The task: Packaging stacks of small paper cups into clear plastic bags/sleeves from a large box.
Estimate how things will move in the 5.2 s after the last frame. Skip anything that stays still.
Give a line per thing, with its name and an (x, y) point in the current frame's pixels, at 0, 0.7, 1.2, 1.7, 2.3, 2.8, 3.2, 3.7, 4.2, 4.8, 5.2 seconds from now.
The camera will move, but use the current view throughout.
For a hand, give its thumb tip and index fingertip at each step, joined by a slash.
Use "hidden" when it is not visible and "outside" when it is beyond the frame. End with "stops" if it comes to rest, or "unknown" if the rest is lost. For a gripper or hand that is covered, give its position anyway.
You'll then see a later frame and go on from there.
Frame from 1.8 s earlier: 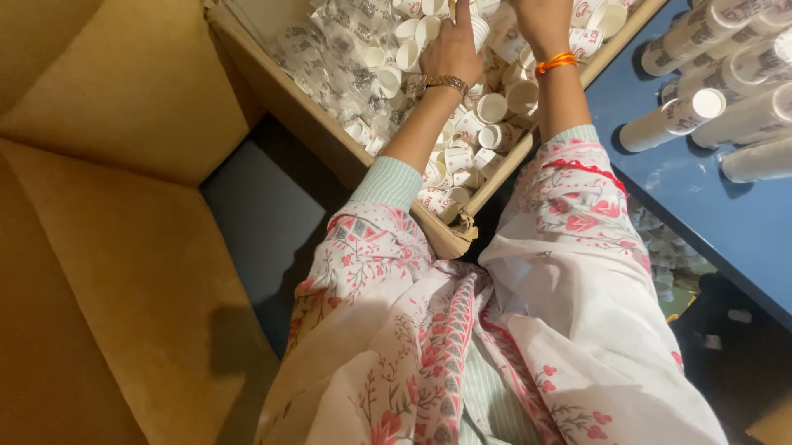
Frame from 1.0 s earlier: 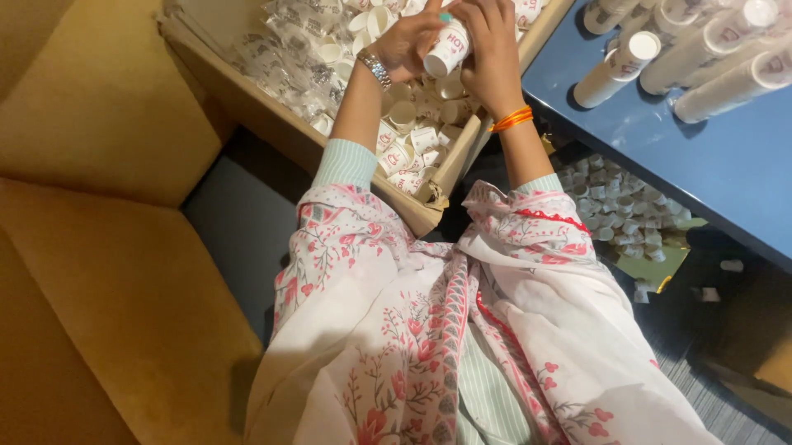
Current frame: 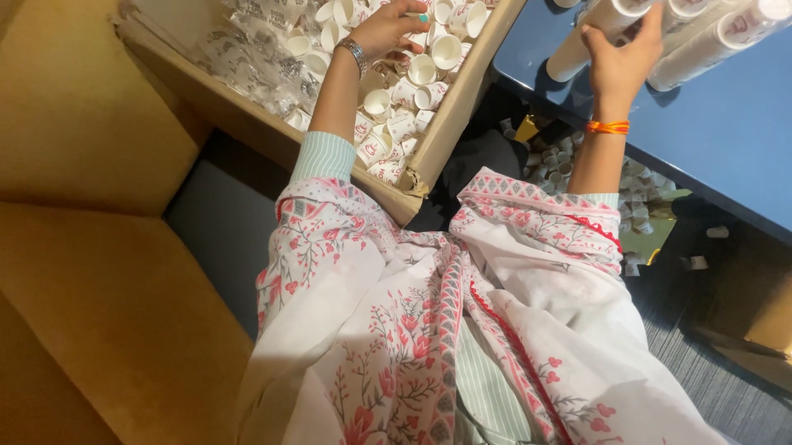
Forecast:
clear printed plastic sleeve: hidden hidden hidden hidden hidden hidden (292, 34) (388, 19) (525, 134) (605, 130) (630, 192)
left hand: (425, 24)/(425, 10) (417, 27)/(417, 12) outside outside/(360, 2) outside/(359, 6) (339, 30)/outside (333, 20)/(318, 9) (415, 11)/(414, 9) (523, 146)/(530, 117) (512, 305)/(532, 286) (492, 277)/(518, 227)

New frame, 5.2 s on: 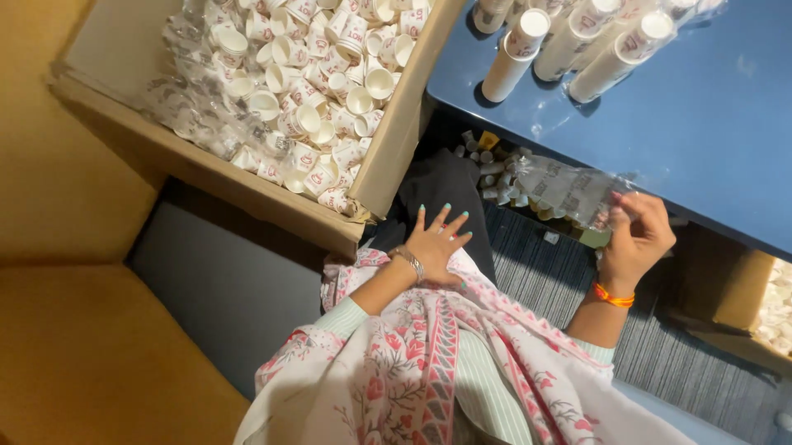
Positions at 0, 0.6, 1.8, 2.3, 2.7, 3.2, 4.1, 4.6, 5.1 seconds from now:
tall stack of paper cups: (514, 58) (514, 58) (527, 51) (512, 166) (482, 177) (508, 169) (693, 49) (623, 59) (623, 59)
clear printed plastic sleeve: (572, 190) (530, 161) (527, 51) (512, 166) (482, 177) (508, 169) (694, 49) (623, 59) (623, 59)
left hand: (461, 286)/(480, 234) (508, 151)/(513, 130) (491, 65)/(488, 58) (503, 96)/(495, 98) (500, 99)/(492, 104) (515, 111)/(512, 124) (497, 133)/(497, 124) (285, 40)/(278, 33) (300, 102)/(294, 82)
right hand: (615, 207)/(618, 200) (562, 146)/(538, 139) (529, 78)/(535, 83) (519, 97)/(523, 109) (501, 115)/(509, 112) (524, 130)/(529, 111) (587, 82)/(633, 73) (336, 54)/(337, 42) (322, 105)/(308, 89)

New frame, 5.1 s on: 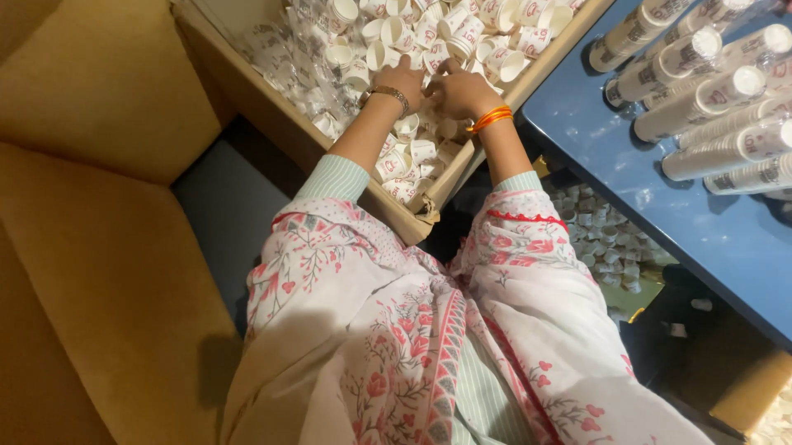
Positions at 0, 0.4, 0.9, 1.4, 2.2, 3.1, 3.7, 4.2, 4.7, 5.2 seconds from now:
left hand: (416, 103)/(416, 81) (415, 98)/(418, 86) (412, 97)/(410, 75) (414, 100)/(425, 75) (436, 76)/(435, 47) (446, 66)/(441, 33) (426, 19)/(442, 30) (422, 57)/(414, 53) (419, 33)/(405, 35) (408, 6)/(425, 43)
right hand: (438, 114)/(429, 94) (431, 97)/(429, 83) (434, 98)/(434, 69) (433, 95)/(435, 84) (438, 63)/(441, 41) (448, 49)/(448, 28) (430, 59)/(434, 34) (441, 70)/(445, 43) (433, 78)/(428, 45) (436, 59)/(430, 36)

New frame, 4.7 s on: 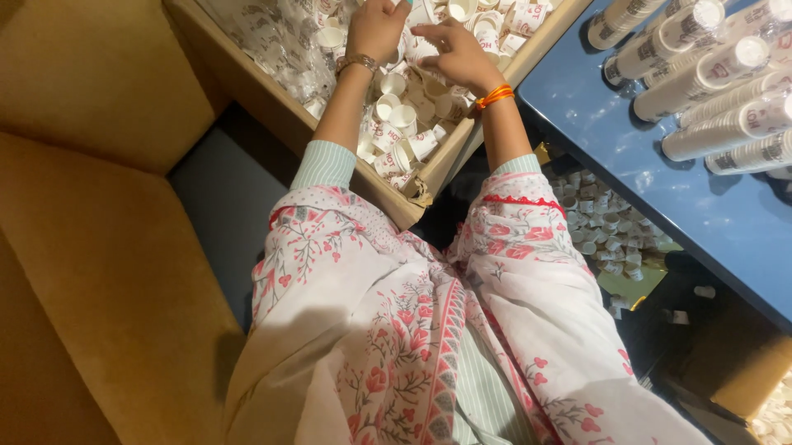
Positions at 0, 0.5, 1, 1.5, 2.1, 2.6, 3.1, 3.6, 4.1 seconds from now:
stack of nested white paper cups: (422, 47) (427, 45) (426, 52) (430, 35) (429, 21) (394, 10) (405, 11) (421, 16) (441, 9)
left hand: (406, 17)/(392, 19) outside/(413, 27) outside/(410, 44) (447, 55)/(448, 20) (424, 52)/(424, 36) (415, 21)/outside (404, 42)/outside (413, 46)/outside (441, 54)/outside
right hand: (422, 63)/(416, 29) (423, 43)/(416, 19) (425, 37)/(425, 33) outside (380, 60)/(383, 54) (435, 121)/(437, 96) (420, 87)/(426, 77) (418, 29)/(430, 18) (434, 13)/outside

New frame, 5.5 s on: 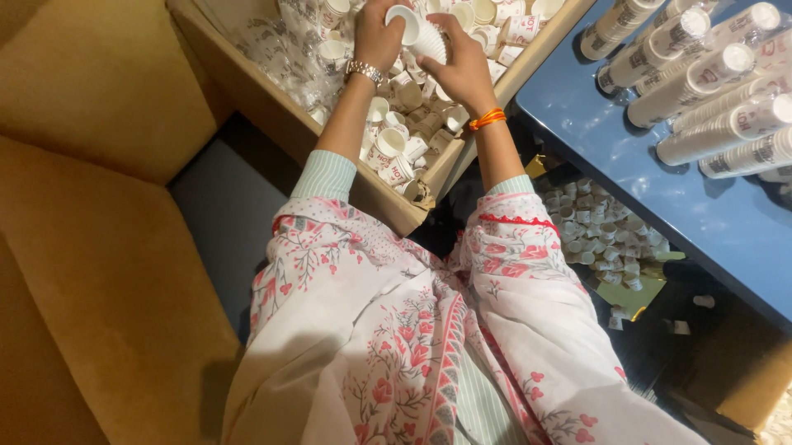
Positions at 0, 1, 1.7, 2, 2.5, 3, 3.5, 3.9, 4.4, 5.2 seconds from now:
stack of nested white paper cups: (424, 40) (421, 48) (453, 16) (450, 19) (449, 25) (436, 35) (421, 34) (419, 45) (406, 61) (431, 37)
left hand: (398, 17)/(408, 11) (406, 14)/(418, 26) (429, 51)/(429, 54) (430, 59)/(430, 57) (403, 29)/(409, 19) (409, 3)/outside (393, 15)/(395, 26) (393, 12)/(397, 31) (390, 2)/(400, 9) (412, 119)/(419, 98)
right hand: (420, 60)/(433, 16) (411, 78)/(415, 3) (436, 31)/outside (432, 35)/outside (432, 43)/outside (424, 59)/(437, 1) (424, 75)/outside (415, 83)/(412, 10) (411, 101)/(399, 19) (430, 62)/(435, 4)

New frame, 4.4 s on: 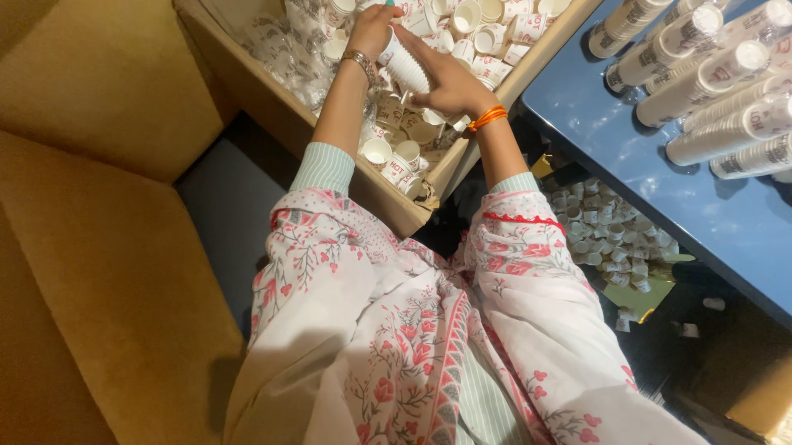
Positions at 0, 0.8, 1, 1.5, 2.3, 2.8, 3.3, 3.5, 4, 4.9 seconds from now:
stack of nested white paper cups: (406, 64) (430, 40) (424, 49) (416, 61) (412, 106) (439, 22) (425, 28) (418, 30) (418, 33) (456, 29)
left hand: (389, 6)/(400, 14) (412, 122)/(419, 101) (418, 116)/(424, 99) (405, 12)/(411, 8) (420, 74)/(415, 85) (413, 16)/(420, 12) (413, 112)/(412, 74) (428, 97)/(421, 61) (390, 14)/outside (428, 13)/(444, 8)
right hand: (410, 104)/(398, 23) (429, 65)/(433, 8) (426, 70)/(431, 18) (412, 91)/(430, 32) (420, 135)/(418, 87) (425, 44)/outside (412, 64)/(433, 28) (411, 69)/(427, 28) (413, 68)/(433, 36) (429, 52)/(456, 30)

